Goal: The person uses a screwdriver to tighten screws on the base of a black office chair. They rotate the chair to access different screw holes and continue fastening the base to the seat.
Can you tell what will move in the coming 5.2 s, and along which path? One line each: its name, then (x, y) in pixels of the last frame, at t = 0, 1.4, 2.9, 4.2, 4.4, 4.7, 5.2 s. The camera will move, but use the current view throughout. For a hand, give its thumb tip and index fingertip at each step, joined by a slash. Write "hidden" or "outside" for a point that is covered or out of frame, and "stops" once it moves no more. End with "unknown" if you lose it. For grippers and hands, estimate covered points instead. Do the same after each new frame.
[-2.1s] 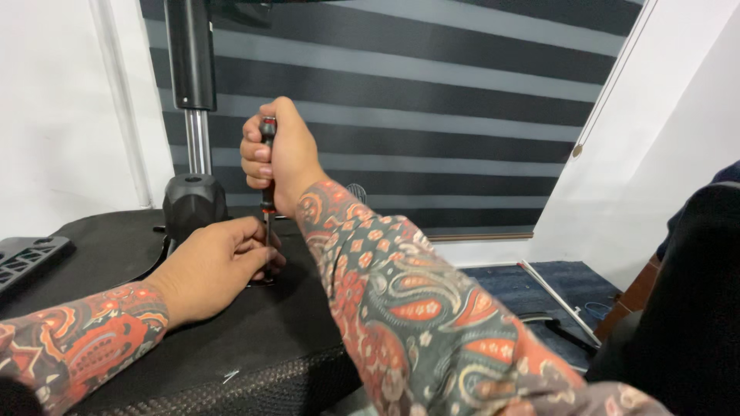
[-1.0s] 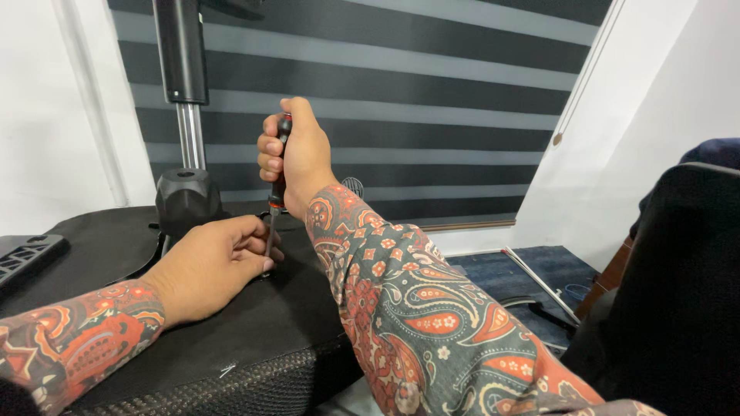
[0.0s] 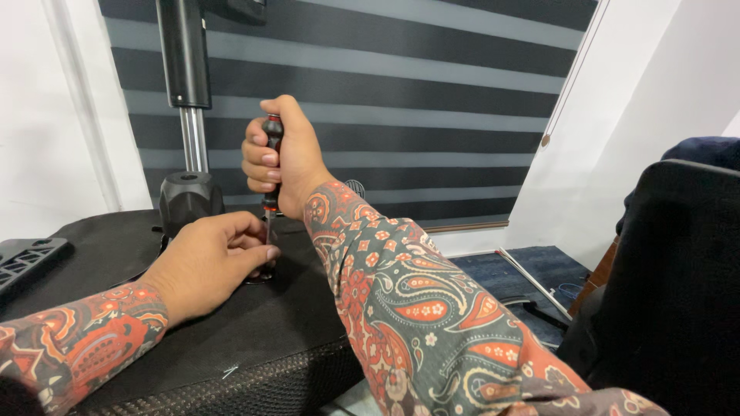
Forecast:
black and red screwdriver: (271, 194) (266, 234) (265, 195) (264, 196) (268, 195) (269, 226) (272, 194)
left hand: (276, 253)/(270, 251) (268, 275)/(271, 252) (270, 256)/(265, 255) (274, 262)/(265, 260) (273, 262)/(268, 257) (270, 262)/(272, 245) (272, 255)/(271, 255)
right hand: (264, 100)/(270, 141) (281, 110)/(265, 142) (263, 109)/(260, 138) (249, 101)/(255, 137) (266, 106)/(266, 137) (274, 109)/(268, 139) (264, 102)/(274, 139)

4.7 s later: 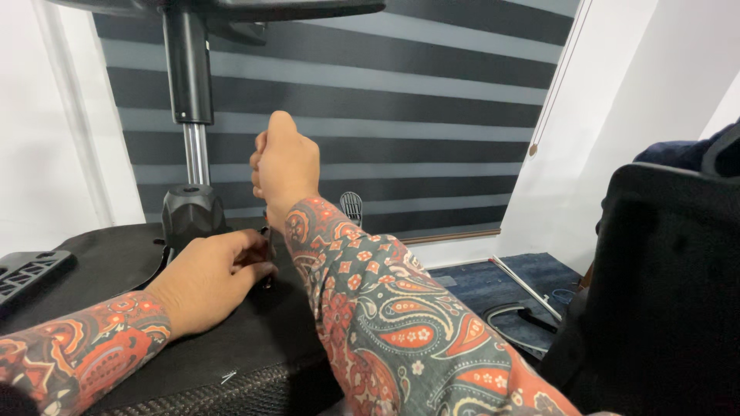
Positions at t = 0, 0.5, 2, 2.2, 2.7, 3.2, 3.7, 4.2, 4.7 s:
black and red screwdriver: (269, 235) (272, 203) (274, 204) (274, 204) (250, 169) (264, 201) (266, 202) (267, 240) (269, 204)
right hand: (274, 122)/(267, 150) (264, 115)/(273, 151) (275, 116)/(269, 149) (269, 116)/(268, 151) (270, 133)/(243, 187) (270, 112)/(239, 160) (262, 115)/(247, 150) (273, 122)/(256, 156) (261, 116)/(245, 147)

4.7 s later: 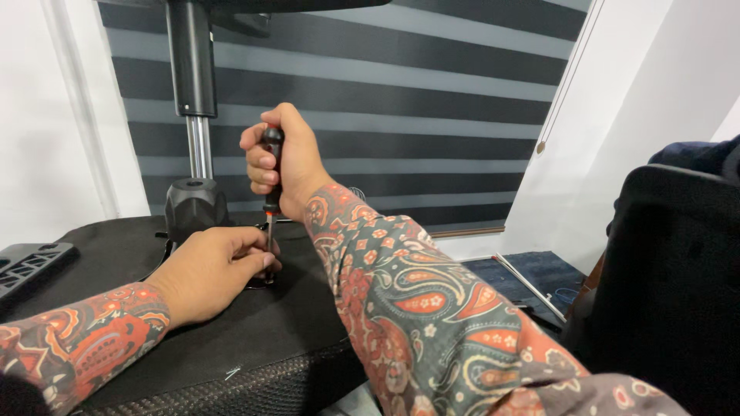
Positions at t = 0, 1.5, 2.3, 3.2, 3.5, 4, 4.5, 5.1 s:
black and red screwdriver: (272, 199) (270, 208) (265, 203) (268, 200) (273, 232) (273, 210) (278, 236) (275, 200)
right hand: (265, 109)/(248, 141) (271, 114)/(265, 145) (249, 112)/(247, 145) (251, 108)/(245, 147) (279, 117)/(264, 145) (274, 108)/(265, 141) (295, 106)/(284, 138) (291, 110)/(274, 138)

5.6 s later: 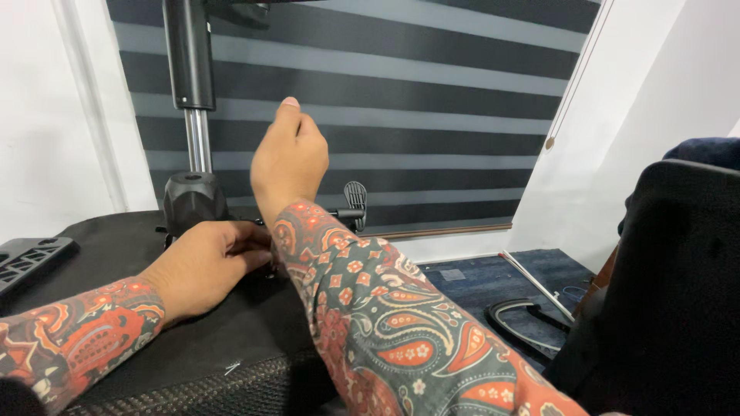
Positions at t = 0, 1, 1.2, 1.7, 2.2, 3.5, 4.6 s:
black and red screwdriver: (277, 207) (276, 230) (270, 198) (250, 125) (275, 234) hidden (262, 200)
right hand: (292, 99)/(271, 134) (296, 107)/(275, 140) (282, 105)/(267, 136) (266, 96)/(250, 134) (293, 104)/(269, 139) (257, 99)/(241, 136) (266, 103)/(248, 135)

